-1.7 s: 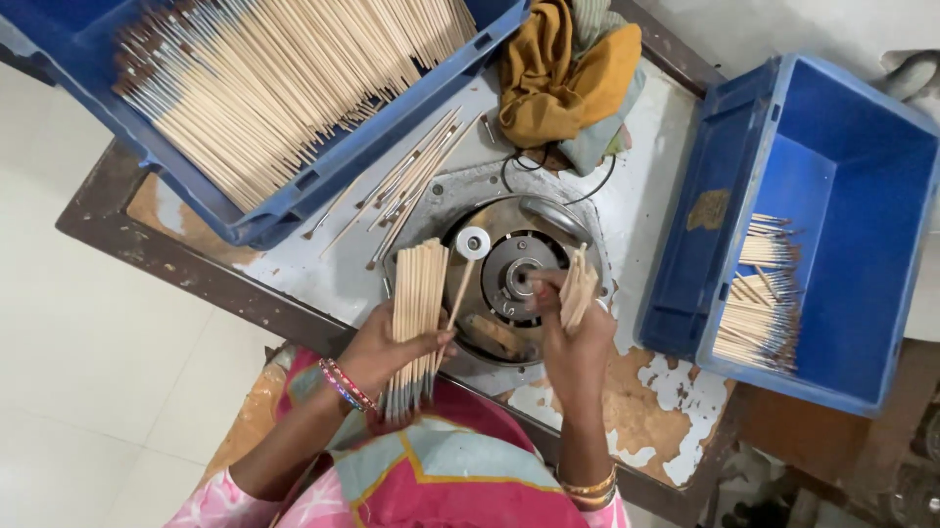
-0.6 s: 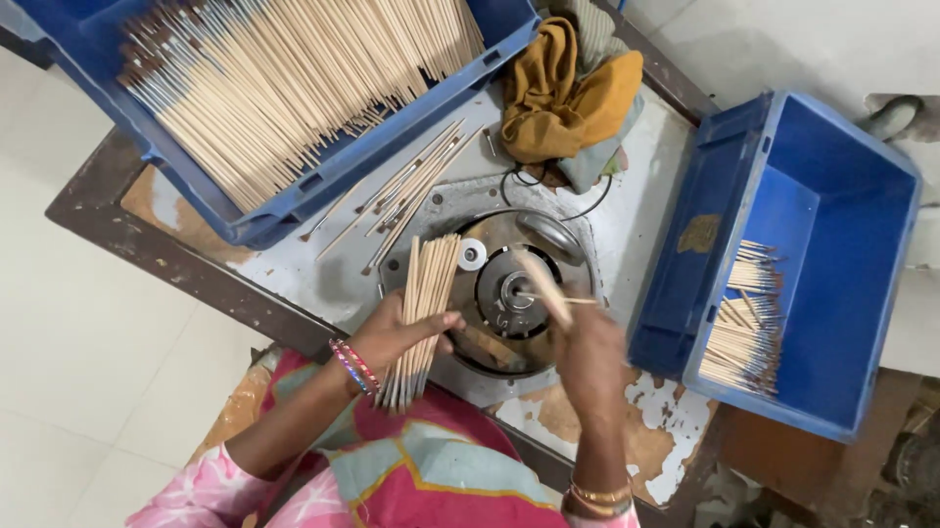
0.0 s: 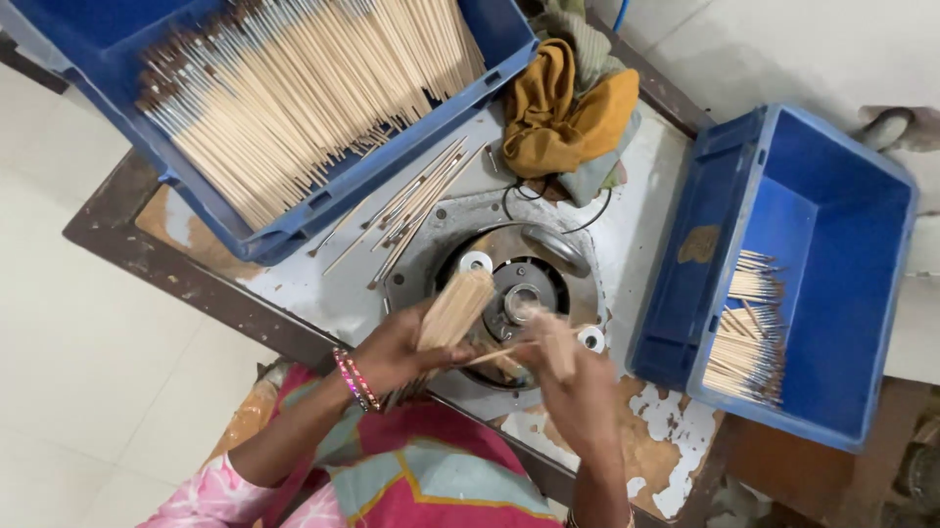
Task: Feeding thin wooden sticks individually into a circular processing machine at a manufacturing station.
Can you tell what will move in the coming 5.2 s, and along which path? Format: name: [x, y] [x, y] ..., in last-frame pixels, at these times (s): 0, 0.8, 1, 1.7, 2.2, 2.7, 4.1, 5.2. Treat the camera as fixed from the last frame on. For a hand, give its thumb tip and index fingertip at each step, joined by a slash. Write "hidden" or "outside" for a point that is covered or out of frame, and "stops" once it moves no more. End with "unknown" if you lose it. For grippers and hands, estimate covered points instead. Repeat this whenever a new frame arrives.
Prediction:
bundle of wooden-handled paintbrushes: [445, 326] [439, 311] [424, 346] [424, 352] [448, 324] [417, 343] [409, 347] [444, 319]
small bundle of wooden-handled paintbrushes: [555, 346] [624, 336] [533, 296] [531, 302] [543, 336] [556, 305] [525, 299] [593, 336]
left hand: [467, 355]/[469, 314] [459, 324]/[456, 286] [445, 343]/[440, 309] [449, 340]/[449, 323] [473, 350]/[467, 311] [444, 352]/[440, 334] [431, 350]/[433, 334] [469, 339]/[467, 303]
right hand: [508, 357]/[521, 350] [551, 342]/[547, 328] [546, 317]/[554, 286] [547, 324]/[552, 292] [506, 357]/[514, 346] [528, 313]/[532, 301] [532, 322]/[541, 291] [525, 352]/[539, 343]

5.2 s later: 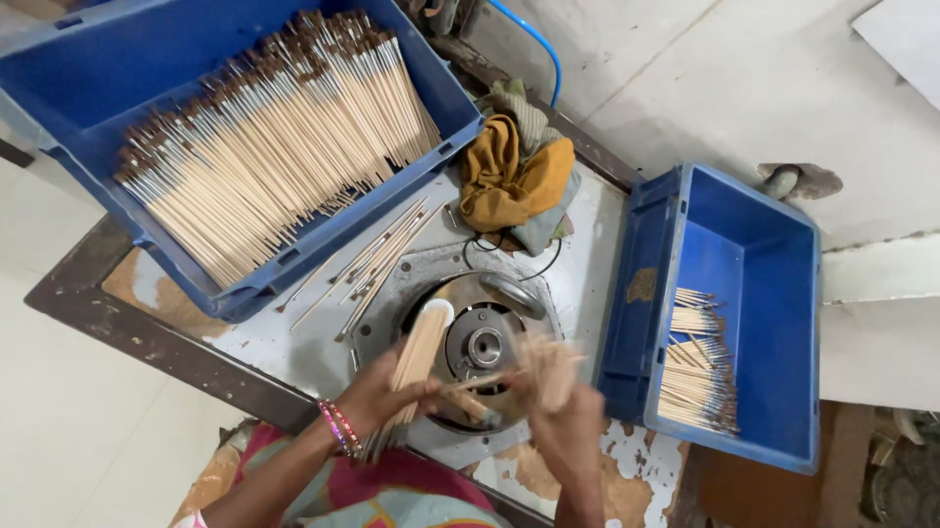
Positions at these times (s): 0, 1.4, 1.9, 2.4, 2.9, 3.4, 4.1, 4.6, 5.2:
bundle of wooden-handled paintbrushes: [413, 367] [426, 365] [380, 391] [397, 394] [425, 367] [383, 386] [380, 395] [405, 371] [429, 369]
small bundle of wooden-handled paintbrushes: [551, 373] [466, 383] [490, 338] [497, 339] [464, 383] [490, 336] [487, 345] [528, 344] [483, 386]
left hand: [437, 384]/[435, 350] [435, 403]/[438, 373] [399, 396]/[403, 383] [423, 389]/[429, 380] [431, 401]/[435, 371] [406, 392]/[412, 378] [399, 396]/[406, 385] [421, 383]/[421, 346] [438, 396]/[444, 354]
right hand: [490, 392]/[503, 383] [464, 404]/[470, 391] [491, 359]/[497, 347] [508, 364]/[513, 335] [459, 403]/[467, 384] [490, 353]/[496, 341] [501, 359]/[504, 340] [532, 349]/[540, 333] [455, 401]/[467, 386]

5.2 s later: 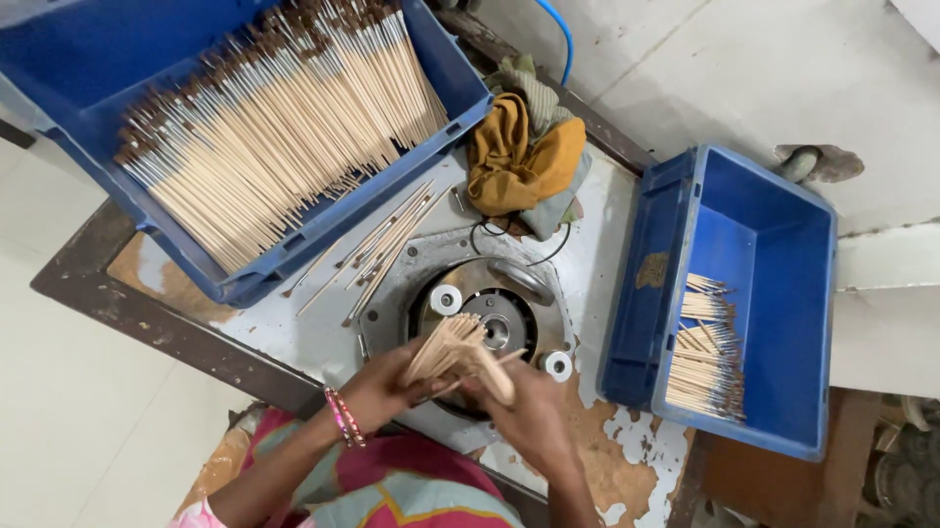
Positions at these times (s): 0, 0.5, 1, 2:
bundle of wooden-handled paintbrushes: [436, 356] [392, 377] [405, 376] [383, 372]
small bundle of wooden-handled paintbrushes: [491, 374] [506, 328] [508, 328] [489, 324]
left hand: [445, 384]/[451, 342] [413, 383]/[418, 372] [426, 377]/[433, 365] [409, 365]/[410, 367]
right hand: [463, 388]/[474, 373] [498, 344]/[506, 332] [514, 347]/[522, 324] [499, 340]/[504, 318]

